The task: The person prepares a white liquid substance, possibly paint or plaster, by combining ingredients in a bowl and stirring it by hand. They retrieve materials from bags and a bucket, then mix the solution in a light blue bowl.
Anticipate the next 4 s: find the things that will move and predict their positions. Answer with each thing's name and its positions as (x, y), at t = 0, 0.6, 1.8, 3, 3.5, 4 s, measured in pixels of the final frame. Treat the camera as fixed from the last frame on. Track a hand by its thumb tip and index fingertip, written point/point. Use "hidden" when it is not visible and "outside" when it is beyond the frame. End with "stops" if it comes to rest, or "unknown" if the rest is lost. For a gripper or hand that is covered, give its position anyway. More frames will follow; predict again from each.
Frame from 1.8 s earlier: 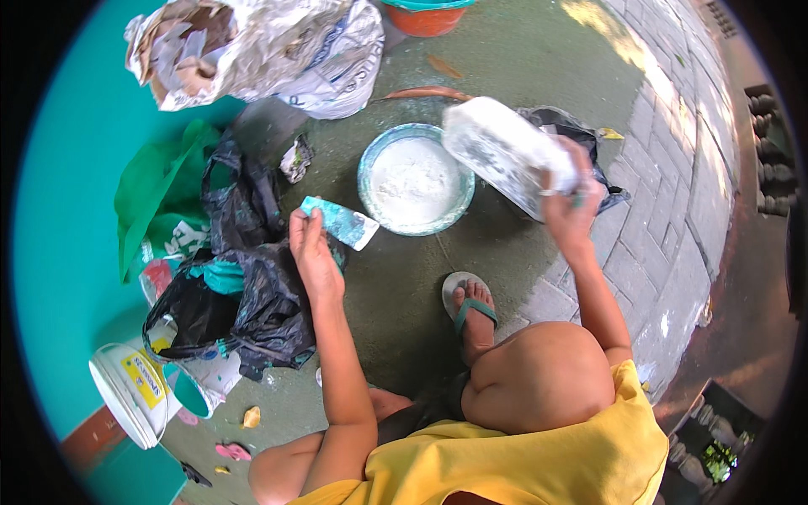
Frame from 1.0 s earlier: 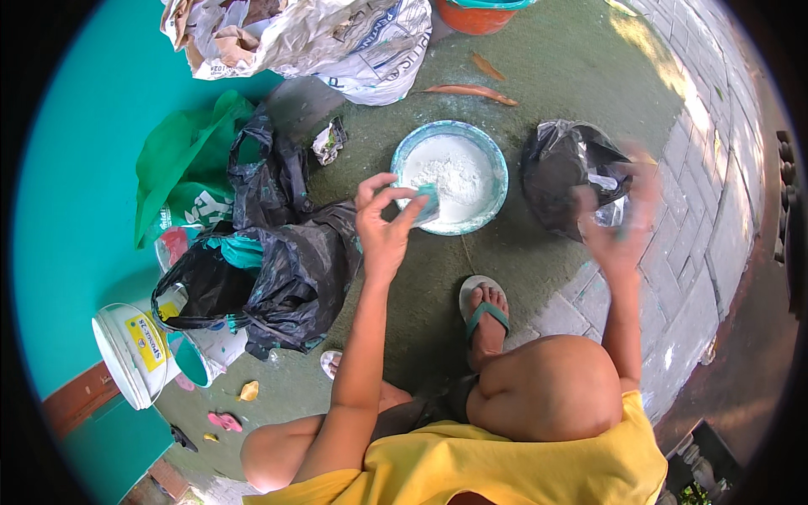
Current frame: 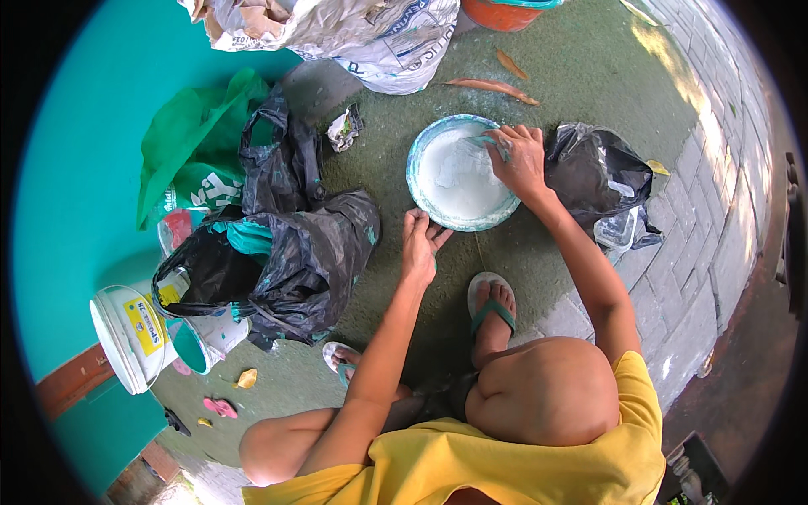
teal paint-stained scraper: (484, 143) (471, 167) (453, 162) (465, 149) (468, 191) (465, 189)
right hand: (491, 146)/(488, 135) (484, 173)/(480, 164) (461, 163)/(451, 158) (479, 154)/(473, 147) (484, 196)/(479, 191) (481, 191)/(475, 187)

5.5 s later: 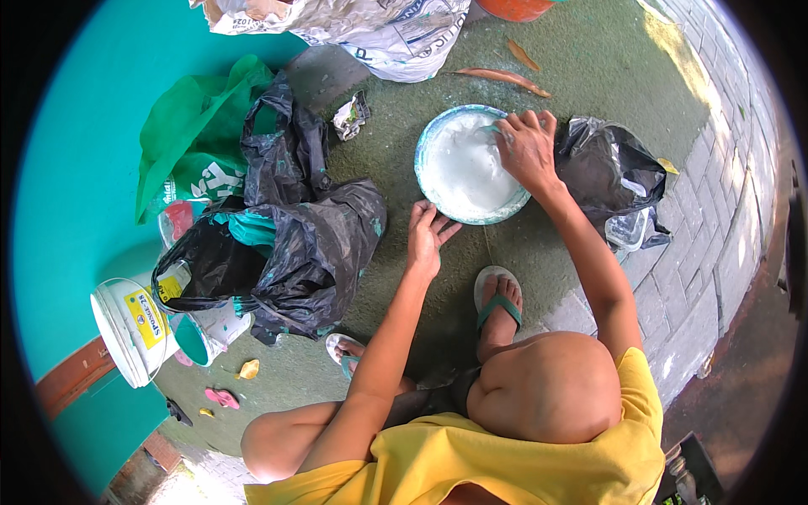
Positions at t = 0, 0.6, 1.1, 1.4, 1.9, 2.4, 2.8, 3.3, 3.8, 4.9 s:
teal paint-stained scraper: (491, 131) (453, 189) (482, 126) (503, 163) (450, 164) (496, 158) (449, 186) (505, 153) (450, 179) (468, 206)
right hand: (501, 136)/(499, 129) (467, 188)/(462, 183) (494, 131)/(492, 125) (511, 167)/(510, 160) (464, 168)/(458, 161) (511, 164)/(508, 157) (465, 187)/(459, 178) (515, 157)/(512, 148) (465, 178)/(460, 171) (485, 206)/(477, 202)

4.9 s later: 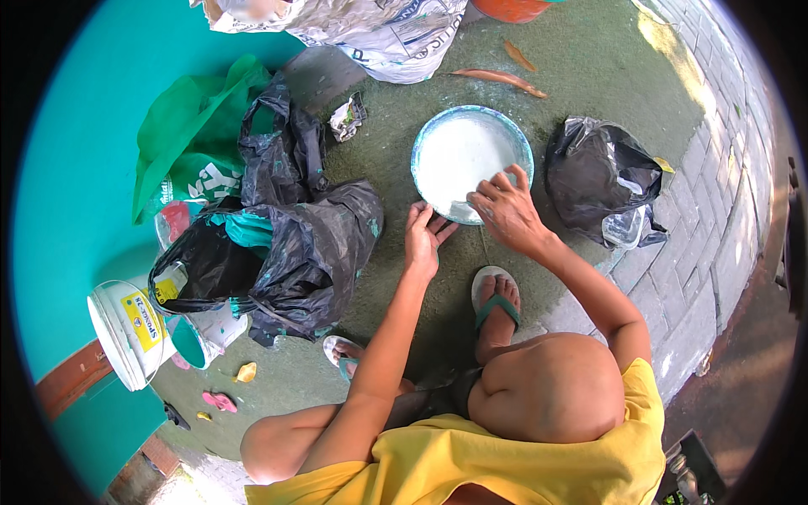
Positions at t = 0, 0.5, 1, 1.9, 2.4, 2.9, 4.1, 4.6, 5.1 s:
teal paint-stained scraper: (465, 206) (461, 137) (483, 188) (464, 139) (472, 198) (460, 156) (449, 151) (493, 166) (470, 171)
right hand: (481, 206)/(474, 202) (475, 144)/(462, 135) (497, 193)/(492, 185) (476, 143)/(466, 136) (491, 200)/(483, 196) (470, 156)/(463, 152) (466, 151)/(455, 146) (503, 171)/(502, 164) (486, 171)/(487, 160)

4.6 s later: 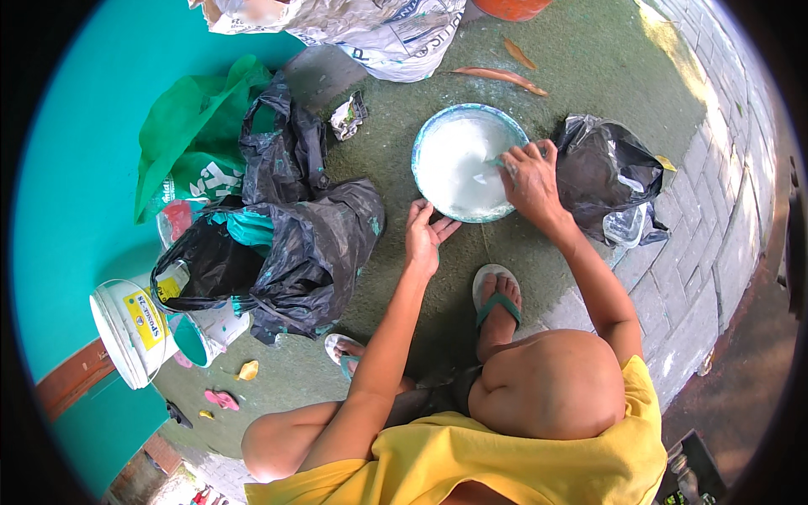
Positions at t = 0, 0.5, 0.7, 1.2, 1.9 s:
teal paint-stained scraper: (495, 164) (472, 169) (496, 131) (473, 194) (495, 207)
right hand: (505, 169)/(503, 162) (487, 169)/(489, 158) (501, 137)/(499, 128) (491, 199)/(480, 192) (513, 218)/(502, 211)

